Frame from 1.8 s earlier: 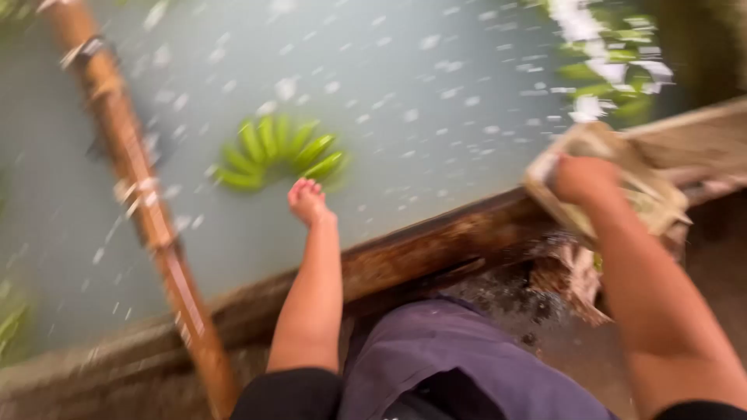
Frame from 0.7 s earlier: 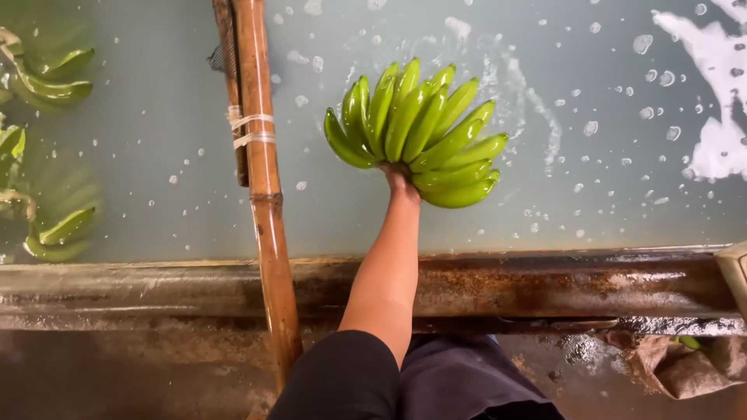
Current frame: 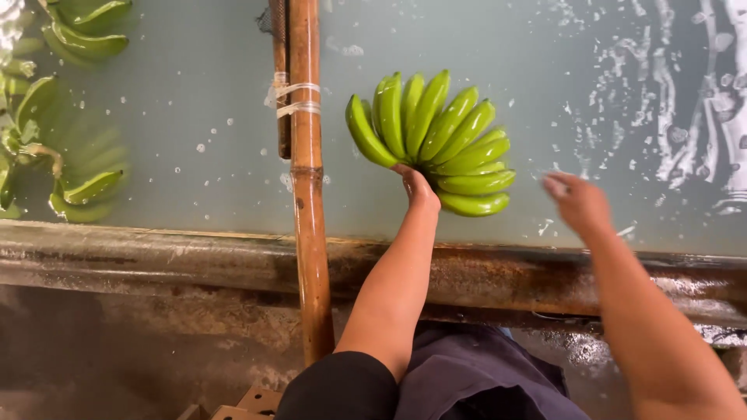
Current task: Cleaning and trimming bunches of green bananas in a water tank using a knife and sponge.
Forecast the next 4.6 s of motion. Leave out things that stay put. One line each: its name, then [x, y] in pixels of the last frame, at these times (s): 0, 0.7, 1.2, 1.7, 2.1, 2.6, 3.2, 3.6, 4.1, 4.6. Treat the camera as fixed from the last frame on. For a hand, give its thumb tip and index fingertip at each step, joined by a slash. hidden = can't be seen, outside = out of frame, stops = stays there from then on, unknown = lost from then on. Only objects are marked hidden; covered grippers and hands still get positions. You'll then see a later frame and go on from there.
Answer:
small green banana bunch: [430, 140] [443, 139] [443, 135] [475, 123] [449, 144] [458, 146] [454, 131] [449, 146] [452, 175] [447, 173]
small green ring tool: hidden [580, 231] hidden hidden hidden hidden hidden [571, 192] hidden hidden
left hand: [391, 163]/[405, 161] [391, 125]/[410, 135] [398, 119]/[410, 133] [458, 153]/[451, 138] [430, 179]/[432, 173] [428, 159]/[439, 170] [432, 158]/[432, 156] [427, 171]/[427, 167] [415, 171]/[421, 160] [413, 186]/[410, 164]
right hand: [547, 184]/[552, 175] [570, 211]/[563, 202] [519, 242]/[524, 227] [473, 242]/[470, 239] [462, 241]/[465, 231] [533, 247]/[530, 233] [564, 243]/[573, 240] [561, 191]/[550, 181] [525, 168]/[519, 165] [500, 179]/[500, 176]

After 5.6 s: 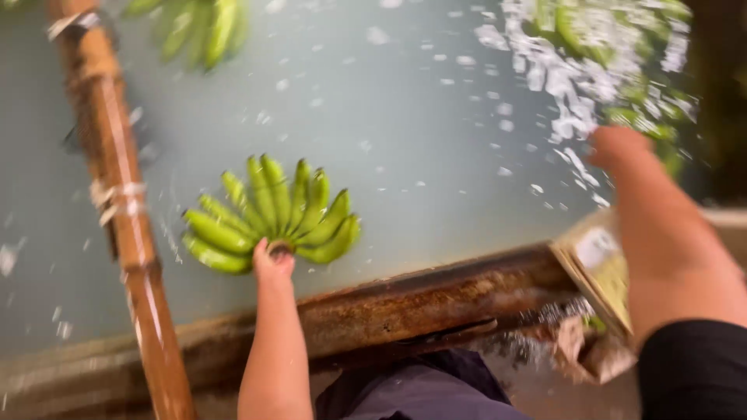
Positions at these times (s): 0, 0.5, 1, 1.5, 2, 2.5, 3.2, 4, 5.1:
small green banana bunch: [274, 219] [248, 231] [252, 214] [241, 216] [233, 219] [224, 222] [230, 197] stops
green banana bunch: [648, 128] [648, 128] [648, 128] [527, 167] [474, 158] [438, 173] [418, 163] [389, 174] [339, 194]
left hand: [265, 238]/[273, 238] [254, 250]/[259, 251] [252, 241]/[260, 239] [227, 241]/[235, 238] [234, 251]/[240, 252] [251, 255]/[228, 237] [417, 182]/[408, 170] [329, 181]/[358, 171] [271, 192]/[220, 189]

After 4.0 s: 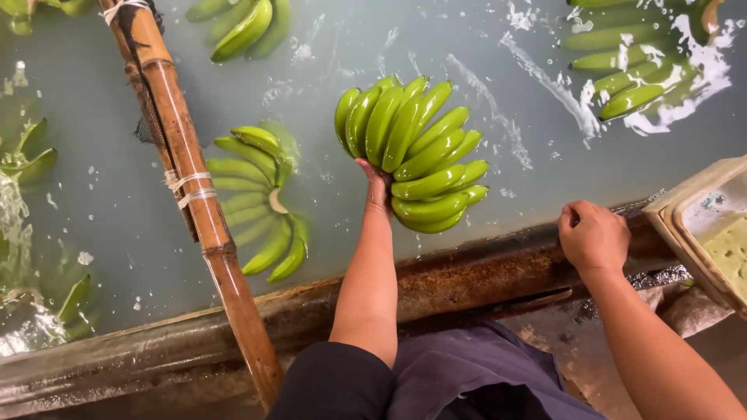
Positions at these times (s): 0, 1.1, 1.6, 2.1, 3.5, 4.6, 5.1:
small green banana bunch: [257, 201] [257, 201] [245, 158] [275, 134] [283, 166] [253, 229] [231, 250]
green banana bunch: [414, 152] [353, 187] stops
curved black knife: [535, 300] [535, 300] [535, 300] [535, 300] [535, 300] [523, 284] [529, 299]
left hand: [354, 161]/[388, 145] [301, 175]/[253, 176] [291, 171]/[266, 155] [309, 124]/[274, 127] [286, 154]/[310, 149] [339, 183]/[327, 168] [308, 177]/[298, 162]
right hand: [566, 210]/[570, 213] [578, 205]/[582, 208] [566, 208]/[570, 211] [575, 205]/[580, 207] [579, 204]/[581, 208] [492, 319]/[483, 298] [535, 315]/[532, 307]

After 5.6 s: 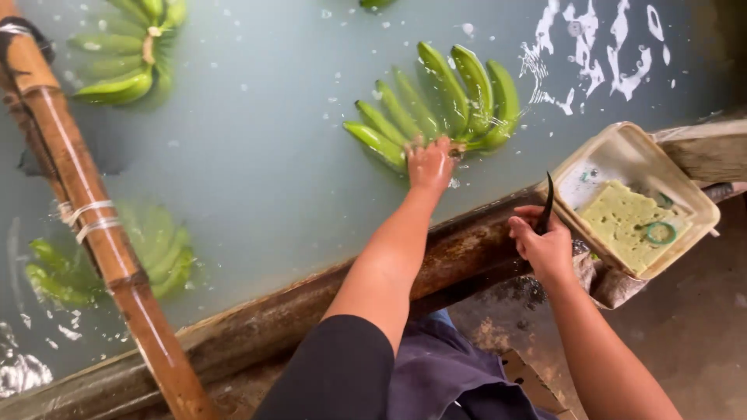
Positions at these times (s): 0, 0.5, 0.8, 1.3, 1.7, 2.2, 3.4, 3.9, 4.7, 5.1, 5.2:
large green banana bunch: [438, 111] [398, 139] [375, 156] [334, 160] [308, 171] [295, 171] [298, 148] [327, 148] [352, 134] [348, 143] [348, 148]
curved black knife: [545, 210] [545, 214] [553, 210] [426, 219] [393, 138] [421, 144] [425, 159] [438, 150] [450, 169] [479, 153] [481, 147]
left hand: [462, 164]/[446, 140] [342, 132]/[362, 149] [324, 153]/[352, 155] [302, 185]/[315, 163] [295, 198]/[306, 174] [274, 192]/[285, 175] [299, 144]/[291, 144] [335, 150]/[334, 136] [304, 182]/[308, 179] [295, 180]/[297, 175] [293, 161]/[277, 178]
right hand: [513, 219]/[519, 210] [514, 228]/[515, 222] [521, 222]/[521, 216] [401, 215]/[390, 187] [370, 141]/[366, 125] [403, 133]/[398, 132] [415, 141]/[409, 143] [418, 141]/[421, 135] [432, 148]/[441, 149] [476, 133]/[477, 134] [479, 131]/[480, 125]

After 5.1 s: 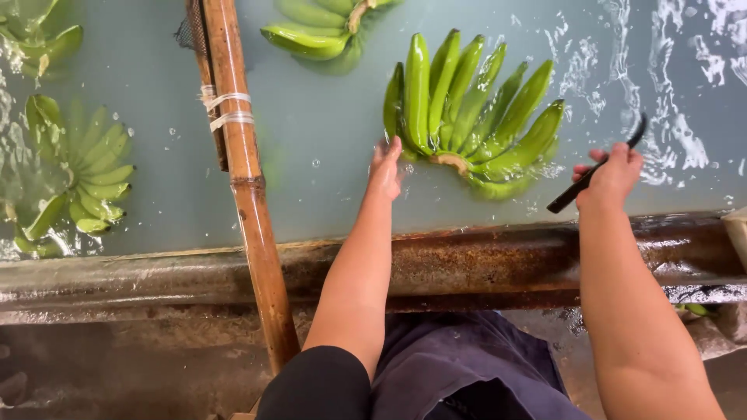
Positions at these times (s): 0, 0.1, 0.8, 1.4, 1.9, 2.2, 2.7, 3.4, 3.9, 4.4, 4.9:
large green banana bunch: [473, 114] [469, 119] [466, 124] [459, 133] [471, 140] [471, 140] [461, 129] [380, 166] [168, 149] stops
green banana bunch: [324, 28] [324, 28] [324, 28] [324, 28] [324, 28] [324, 28] [324, 28] [324, 28] [310, 22] [340, 23] [387, 68]
curved black knife: [600, 167] [607, 161] [508, 156] [483, 159] [576, 181] [544, 241] outside [604, 250] [582, 214] [586, 216] [592, 221]
pair of green bananas: hidden hidden [406, 100] [402, 115] [360, 101] [513, 148] [707, 372] hidden hidden hidden hidden
left hand: [402, 135]/[397, 131] [405, 115]/[373, 128] [424, 136]/[377, 116] [419, 147]/[372, 119] [396, 136]/[360, 126] [512, 187]/[475, 176] [414, 181]/[413, 154] [333, 198]/[328, 177] [316, 82]/[279, 86] [372, 77]/[358, 49] [349, 97]/[359, 99]
right hand: [614, 144]/[611, 147] [620, 143]/[622, 137] [463, 146]/[474, 148] [442, 166]/[444, 162] [519, 179]/[525, 185] [517, 249]/[539, 213] [736, 391]/outside [591, 249]/[596, 231] [562, 207]/[567, 195] [565, 208]/[570, 196] [568, 211]/[572, 199]

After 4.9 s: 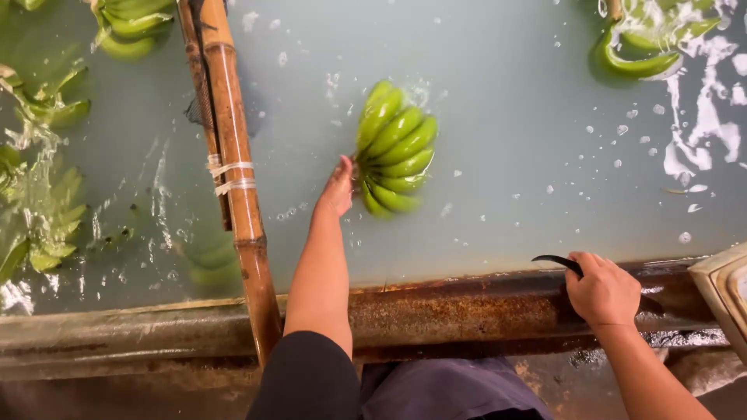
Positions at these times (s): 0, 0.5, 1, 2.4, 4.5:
green banana bunch: [394, 149] [408, 171] [396, 173] [269, 193] [269, 193]
green banana bunch: [654, 37] [654, 37] [654, 37] [609, 7] [401, 159]
curved black knife: [595, 278] [591, 268] [591, 266] [619, 93] [622, 313]
left hand: [354, 152]/[363, 150] [355, 179]/[370, 168] [358, 187]/[373, 173] [372, 262]/[364, 254] [354, 146]/[366, 153]
right hand: [570, 267]/[574, 255] [576, 264]/[580, 256] [574, 258]/[577, 251] [563, 86]/[583, 51] [646, 348]/[636, 312]

